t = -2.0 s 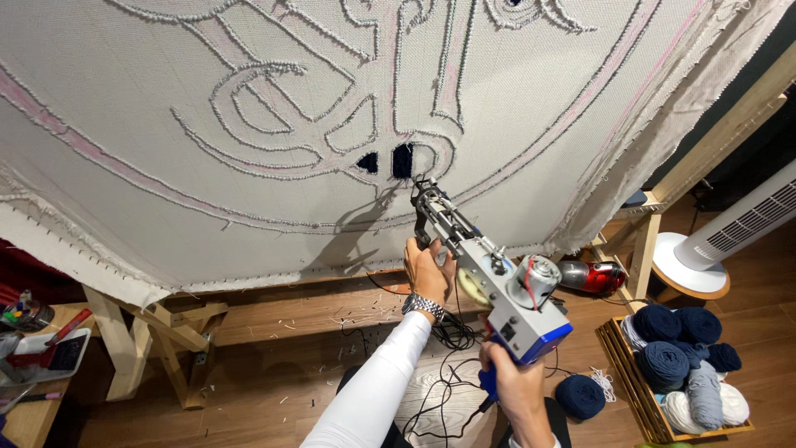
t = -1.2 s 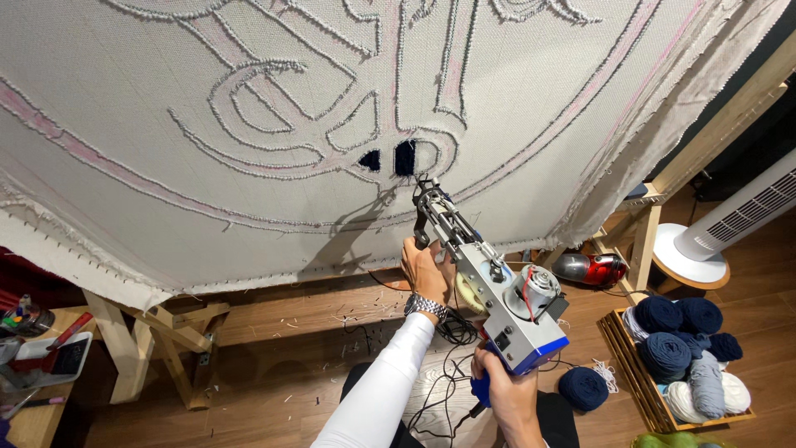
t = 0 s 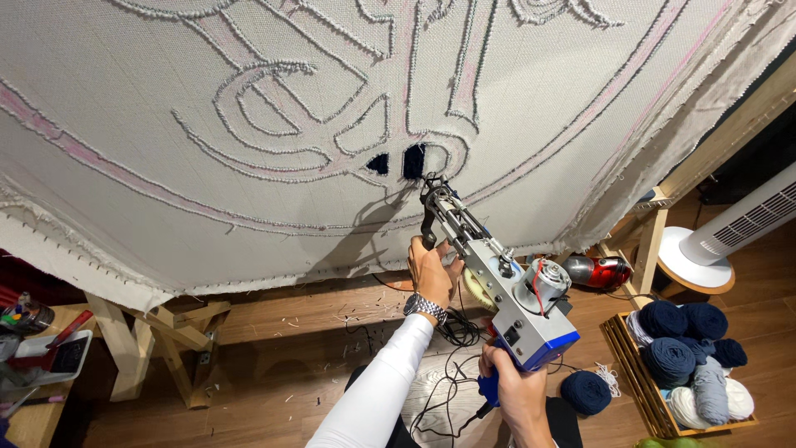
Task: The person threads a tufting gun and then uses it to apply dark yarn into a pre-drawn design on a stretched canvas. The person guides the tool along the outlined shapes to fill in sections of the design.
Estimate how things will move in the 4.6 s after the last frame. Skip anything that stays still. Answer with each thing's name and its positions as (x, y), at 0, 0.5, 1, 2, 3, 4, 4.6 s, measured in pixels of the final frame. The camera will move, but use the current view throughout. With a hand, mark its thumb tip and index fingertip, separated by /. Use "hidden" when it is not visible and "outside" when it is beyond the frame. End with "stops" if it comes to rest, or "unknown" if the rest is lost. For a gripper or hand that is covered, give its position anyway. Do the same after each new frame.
silver and blue tufting gun: (507, 291) (502, 280) (512, 291) (509, 282) (487, 246) (489, 235) (491, 228)
left hand: (454, 263)/(447, 257) (460, 246)/(448, 236) (463, 252)/(449, 242) (463, 250)/(445, 234) (400, 208)/(388, 205) (399, 195)/(384, 197) (399, 190)/(384, 197)
right hand: (489, 347)/(493, 346) (486, 334)/(483, 324) (498, 345)/(499, 352) (494, 336)/(496, 347) (473, 290)/(484, 275) (477, 283)/(489, 267) (482, 275)/(480, 295)

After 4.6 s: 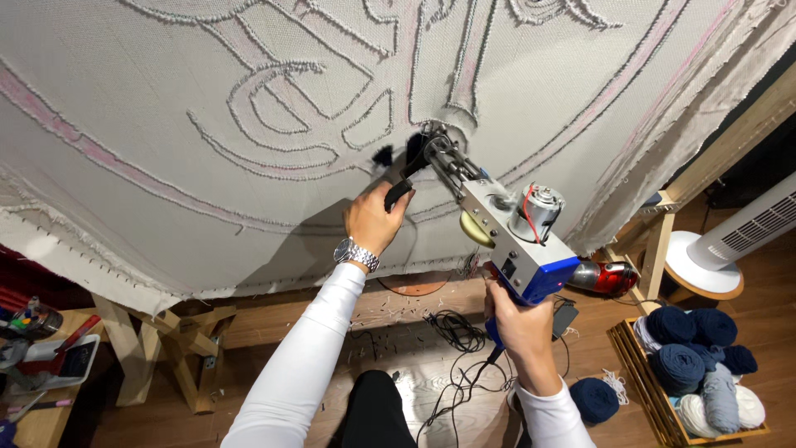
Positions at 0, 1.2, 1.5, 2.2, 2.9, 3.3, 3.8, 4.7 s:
silver and blue tufting gun: (504, 230) (551, 275) (549, 281) (530, 282) (520, 268) (530, 281) (534, 285) (519, 265)
left hand: (410, 194)/(395, 201) (490, 238)/(487, 238) (489, 252)/(488, 246) (481, 260)/(477, 260) (472, 257)/(470, 245) (482, 259)/(469, 251) (485, 265)/(476, 254) (473, 251)/(465, 240)
right hand: (495, 277)/(494, 297) (535, 333)/(538, 344) (537, 344)/(539, 338) (519, 336)/(520, 343) (513, 320)/(510, 307) (520, 334)/(522, 329) (525, 339)/(529, 340) (509, 315)/(506, 306)

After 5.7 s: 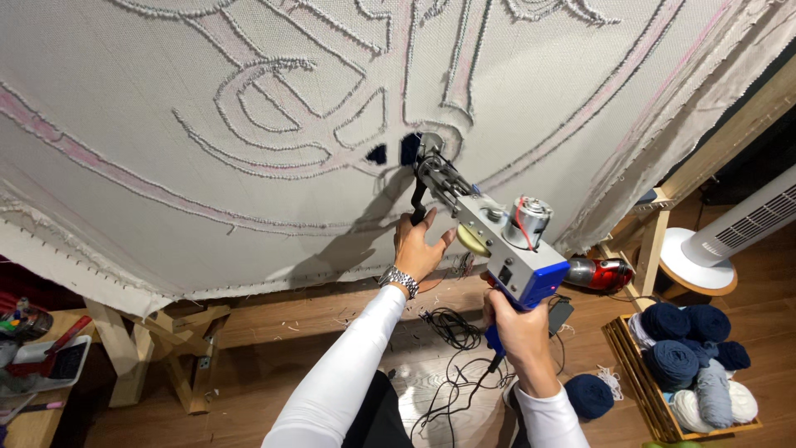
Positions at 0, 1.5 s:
silver and blue tufting gun: (496, 239) (518, 239)
left hand: (453, 229)/(434, 208) (471, 224)/(450, 204)
right hand: (492, 293)/(493, 291) (505, 297)/(505, 311)

